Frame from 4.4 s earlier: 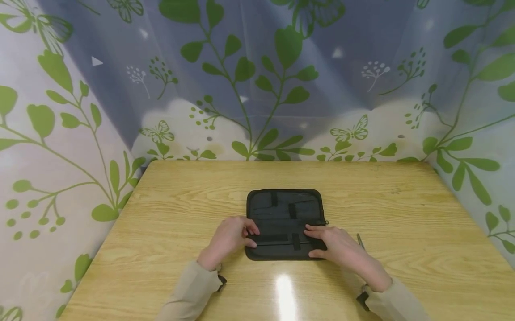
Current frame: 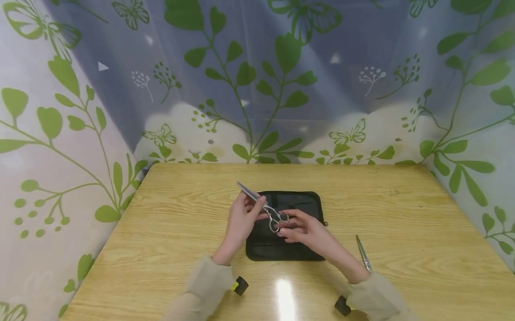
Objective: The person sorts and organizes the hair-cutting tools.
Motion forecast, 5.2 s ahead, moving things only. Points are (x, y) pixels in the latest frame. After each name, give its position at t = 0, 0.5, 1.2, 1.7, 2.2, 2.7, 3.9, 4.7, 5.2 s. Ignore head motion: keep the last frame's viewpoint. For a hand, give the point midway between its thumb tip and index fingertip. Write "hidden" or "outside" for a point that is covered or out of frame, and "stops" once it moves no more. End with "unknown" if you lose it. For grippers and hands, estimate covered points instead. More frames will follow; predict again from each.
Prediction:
silver thinning shears: (265, 207) (268, 202) (274, 203) (275, 203) (279, 200) (310, 186) (324, 205) (320, 211) (313, 212)
left hand: (264, 196) (264, 193) (272, 201) (272, 201) (274, 200) (255, 195) (251, 214) stops
right hand: (280, 218) (287, 205) (293, 203) (294, 203) (299, 197) (326, 184) (334, 199) (330, 207) (327, 207)

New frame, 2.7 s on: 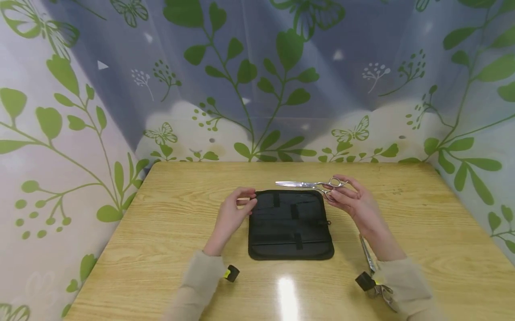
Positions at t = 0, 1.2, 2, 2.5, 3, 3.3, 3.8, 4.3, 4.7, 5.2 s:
silver thinning shears: (312, 185) (326, 204) (323, 210) (316, 211) (313, 211) (310, 211) (310, 212) (309, 212) (305, 211) (301, 210)
left hand: (257, 195) (252, 213) stops
right hand: (329, 183) (337, 198) (333, 206) (330, 206) (326, 207) (324, 208) (326, 209) (324, 209) (321, 206) (318, 207)

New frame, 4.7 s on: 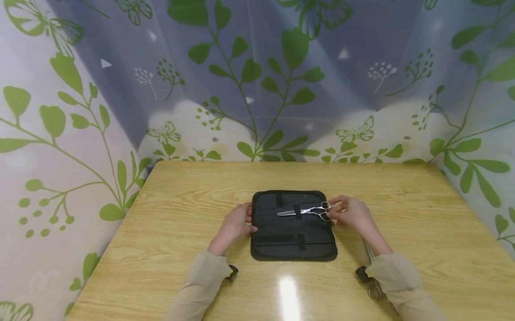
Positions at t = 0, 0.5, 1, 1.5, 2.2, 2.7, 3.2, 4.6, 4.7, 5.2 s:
silver thinning shears: (308, 211) (304, 211) (303, 211) (295, 213) stops
silver pointed hair scissors: (371, 257) (371, 257) (371, 257) (371, 257) (371, 257) (371, 257) (371, 257) (370, 261) (369, 259) (360, 247)
right hand: (324, 207) (321, 207) (320, 207) (311, 208) (308, 208) (309, 206) (345, 210) (352, 238) (351, 238) (350, 224)

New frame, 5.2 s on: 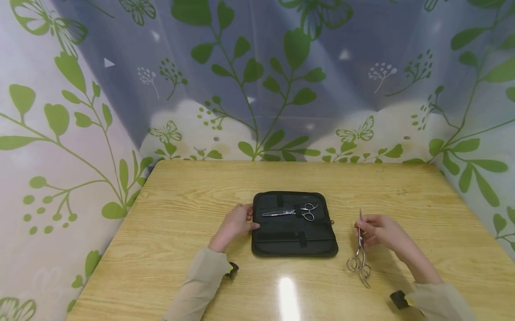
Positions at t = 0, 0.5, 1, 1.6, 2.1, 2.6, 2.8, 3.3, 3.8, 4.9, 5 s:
silver pointed hair scissors: (360, 245) (347, 217) (322, 199) (307, 197) (286, 199) (283, 204) (283, 203) (257, 193) (251, 199) stops
left hand: (257, 213) (262, 201) (286, 204) (283, 200) (268, 194) (265, 197) (264, 196) (244, 189) (237, 192) (237, 199) (239, 200)
right hand: (350, 223) (342, 199) (326, 181) (315, 185) (304, 195) (302, 201) (303, 200) (313, 201) (315, 212) (316, 219) (316, 219)

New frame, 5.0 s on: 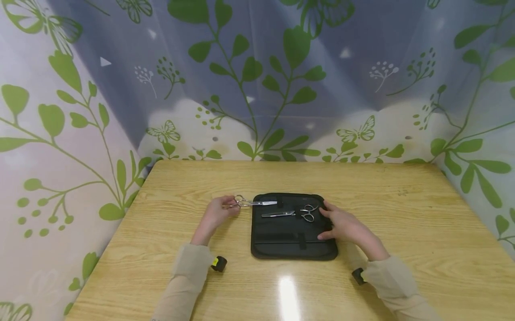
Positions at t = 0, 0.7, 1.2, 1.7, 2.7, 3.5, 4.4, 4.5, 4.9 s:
silver pointed hair scissors: (251, 203) (260, 205) (268, 204) (272, 204) (274, 203) (276, 203) stops
left hand: (238, 201) (244, 204) (251, 202) (255, 202) (258, 201) stops

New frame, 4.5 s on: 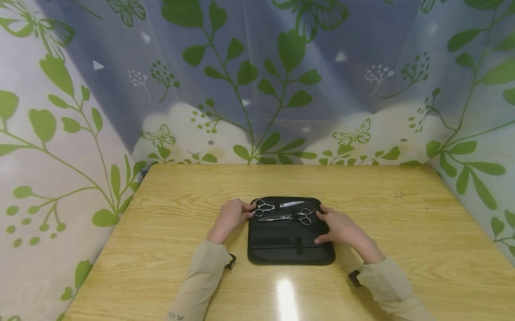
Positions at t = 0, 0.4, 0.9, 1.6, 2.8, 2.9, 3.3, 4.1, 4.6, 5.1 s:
black zippered tool case: (290, 230) (290, 230) (289, 230) (290, 231) (290, 229) (290, 229) (290, 228) (289, 227) (290, 221) (290, 217)
left hand: (255, 207) (256, 207) (257, 208) (259, 209) (253, 206) (253, 204) (251, 201) (257, 206) (253, 195) (251, 186)
right hand: (313, 224) (313, 223) (313, 223) (313, 223) (316, 210) (316, 208) (312, 199) (318, 203) (317, 197) (318, 189)

